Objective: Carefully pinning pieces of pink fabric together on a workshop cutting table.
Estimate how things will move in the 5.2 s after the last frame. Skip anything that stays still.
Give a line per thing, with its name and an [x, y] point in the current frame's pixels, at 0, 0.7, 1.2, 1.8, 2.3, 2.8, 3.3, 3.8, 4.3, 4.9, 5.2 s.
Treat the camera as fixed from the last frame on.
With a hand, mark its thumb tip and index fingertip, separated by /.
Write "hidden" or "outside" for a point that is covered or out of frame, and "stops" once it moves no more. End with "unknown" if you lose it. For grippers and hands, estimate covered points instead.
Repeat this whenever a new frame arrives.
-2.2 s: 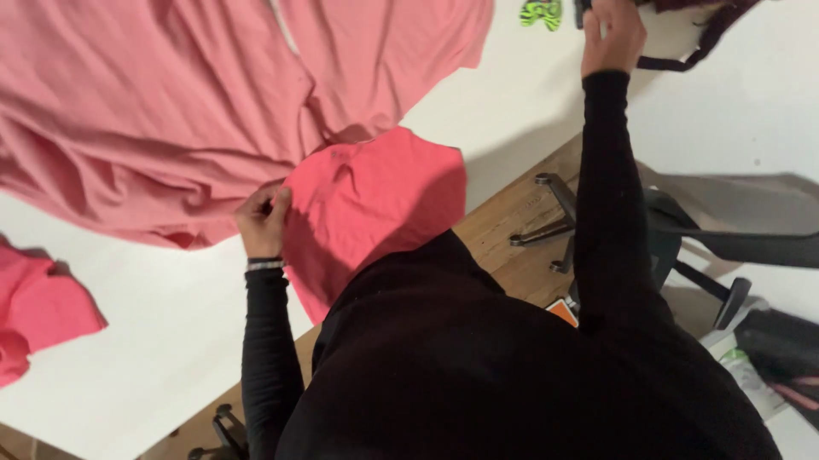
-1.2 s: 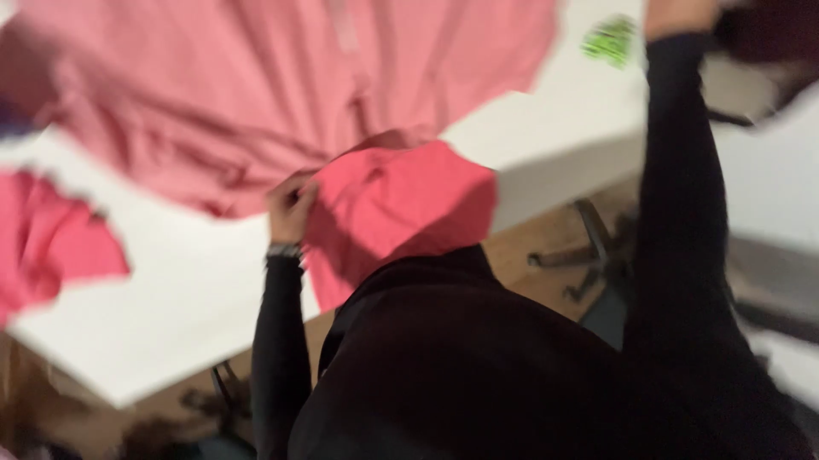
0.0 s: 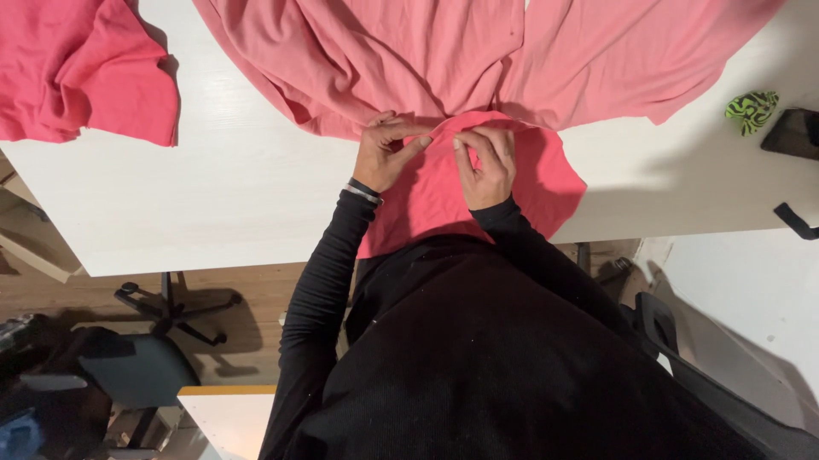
bright pink fabric piece: [450, 189] [451, 187] [452, 187] [457, 179] [449, 181] [455, 189] [457, 178] [455, 186] [460, 180] [479, 183] [478, 184]
large light pink garment: [454, 54] [459, 53] [458, 51] [465, 44] [457, 41] [446, 51] [452, 58] [444, 68] [452, 62] stops
left hand: [428, 141]/[429, 130] [431, 140]/[432, 132] [430, 141]/[432, 134] [420, 124]/[421, 110] [402, 143]/[407, 134] [366, 124]/[355, 111] [375, 142]/[371, 138] [388, 171]/[379, 169] [384, 134]/[366, 122] [459, 143]/[458, 129] [462, 146]/[447, 137]
right hand: [458, 139]/[461, 133] [455, 127]/[457, 127] [455, 142]/[457, 122] [456, 123]/[460, 103] [450, 117]/[454, 108] [475, 123]/[477, 116] [487, 114]/[486, 108] [483, 131]/[481, 125] [489, 121]/[491, 116] stops

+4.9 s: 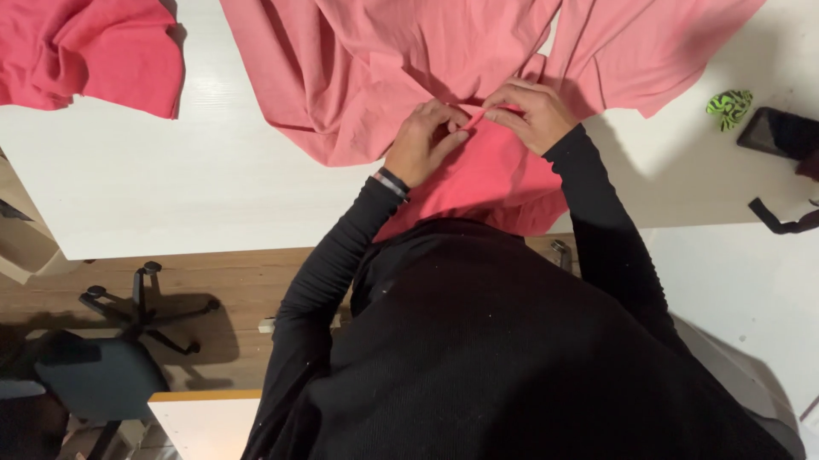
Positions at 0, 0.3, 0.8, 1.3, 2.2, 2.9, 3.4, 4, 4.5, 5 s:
bright pink fabric piece: [479, 174] [478, 174] [467, 170] [465, 171] [464, 168] [460, 168] [459, 168] [465, 163] [468, 170] [467, 170]
large light pink garment: [454, 51] [455, 52] [455, 54] [452, 51] [451, 47] [447, 48] [446, 47] [454, 40] [455, 26] [457, 33]
left hand: [460, 133]/[459, 119] [463, 136]/[449, 126] [433, 143]/[409, 132] [412, 140]/[414, 126] [452, 117]/[447, 108] [447, 123]/[439, 110] [438, 117]/[436, 105] [451, 115]/[446, 104] [449, 108]/[441, 109] [451, 109]/[443, 111]
right hand: [488, 115]/[490, 108] [488, 117]/[491, 109] [490, 115]/[491, 110] [485, 114]/[488, 105] [487, 113]/[487, 95] [489, 111]/[490, 98] [489, 109]/[490, 97] [494, 104]/[496, 92] [484, 101]/[489, 89] [470, 110]/[475, 104]

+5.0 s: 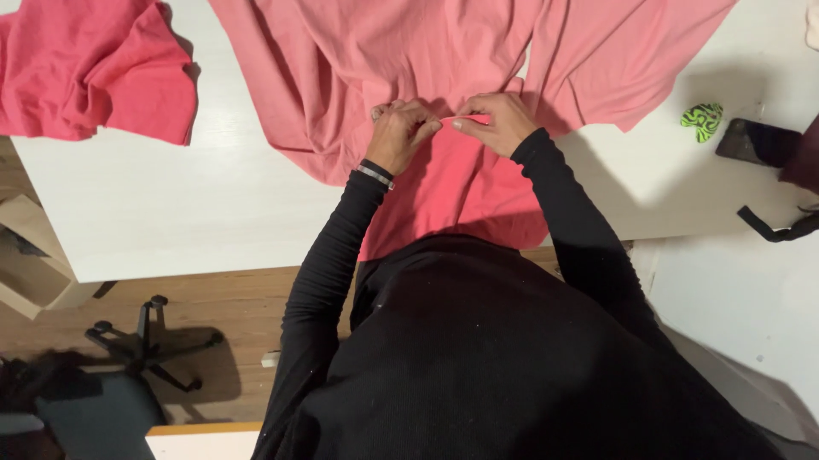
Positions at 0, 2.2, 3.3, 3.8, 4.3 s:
bright pink fabric piece: [454, 183] [491, 165] [453, 154] stops
large light pink garment: [442, 54] [471, 31] [446, 30] [437, 32] [444, 22]
left hand: [438, 125]/[430, 126] [427, 116]/[421, 114] [428, 105]/[420, 103] [428, 109]/[419, 100] [433, 116]/[430, 106]

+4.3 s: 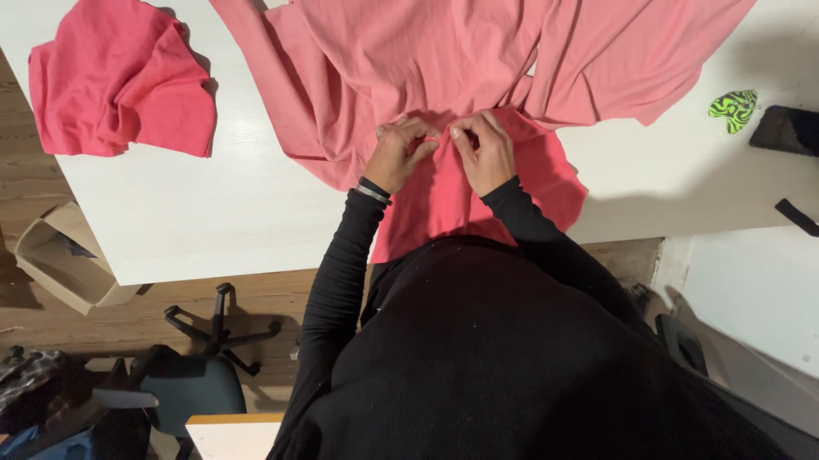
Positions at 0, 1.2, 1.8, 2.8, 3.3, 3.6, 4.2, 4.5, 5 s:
left hand: [438, 146]/[435, 136] [405, 130]/[398, 112] [430, 149]/[418, 137] [436, 153]/[436, 132] [433, 147]/[429, 126] [434, 141]/[423, 128] [431, 149]/[422, 119] [429, 153]/[422, 135] [431, 148]/[425, 136]
right hand: [456, 130]/[457, 129] [463, 137]/[467, 131] [464, 140]/[469, 132] [458, 148]/[458, 130] [454, 141]/[459, 134] [457, 138]/[461, 133] stops

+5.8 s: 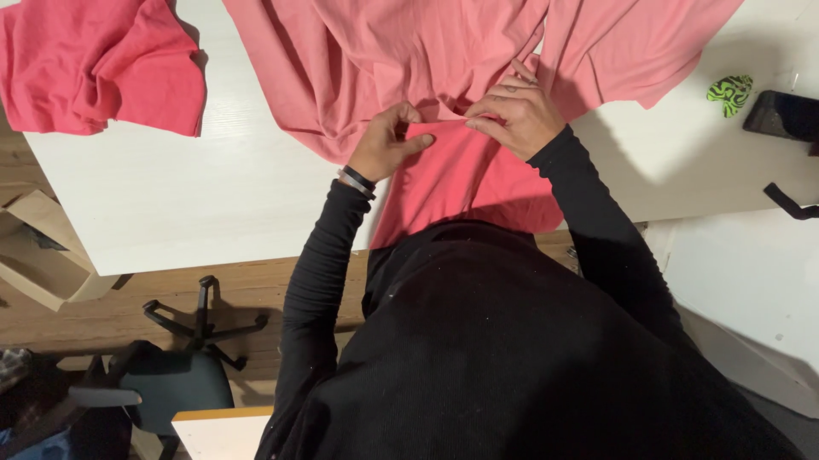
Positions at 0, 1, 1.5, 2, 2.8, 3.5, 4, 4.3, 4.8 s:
bright pink fabric piece: [461, 175] [463, 180] [468, 180] [469, 169] [453, 180] [453, 184] stops
large light pink garment: [448, 45] [448, 43] [448, 38] [455, 36] [436, 48] [432, 51] [438, 49] [435, 53] [437, 56]
left hand: [431, 137]/[417, 128] [431, 138]/[436, 129] [424, 139]/[430, 136] [430, 122]/[414, 116] [417, 131]/[402, 129] [399, 144]/[388, 143] [400, 161]/[393, 135] [411, 166]/[405, 140] [405, 160]/[394, 160]
right hand: [470, 124]/[474, 119] [481, 146]/[473, 140] [487, 154]/[478, 148] [484, 126]/[485, 116] [450, 127]/[451, 108] [451, 138]/[445, 117] [438, 146]/[439, 135] [439, 147]/[438, 132] [438, 142]/[442, 124]

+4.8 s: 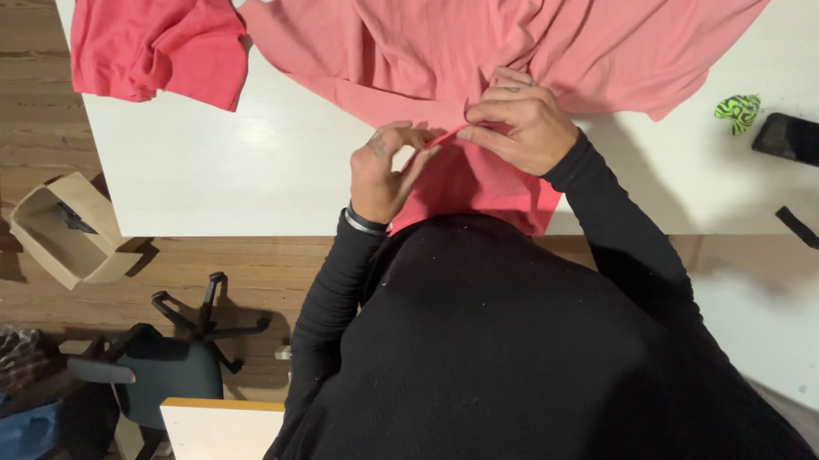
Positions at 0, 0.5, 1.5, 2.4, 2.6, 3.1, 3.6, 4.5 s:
bright pink fabric piece: [471, 180] [469, 183] [472, 185] [475, 187] [471, 194] [482, 185] [500, 167] [505, 144]
large light pink garment: [473, 49] [479, 49] [483, 46] [489, 52] [489, 50] [501, 44] [516, 19] [507, 20]
left hand: [431, 146]/[421, 142] [441, 137]/[435, 122] [453, 133]/[448, 105] [454, 146]/[463, 125] [433, 142]/[435, 135] [393, 153]/[398, 144] [416, 92]/[414, 81] [442, 81]/[442, 72]
right hand: [464, 134]/[470, 118] [466, 143]/[468, 131] [470, 159]/[473, 140] [475, 158]/[474, 138] [474, 160]/[468, 125] [505, 120]/[499, 107] [544, 90]/[552, 81] [496, 100]/[491, 90]

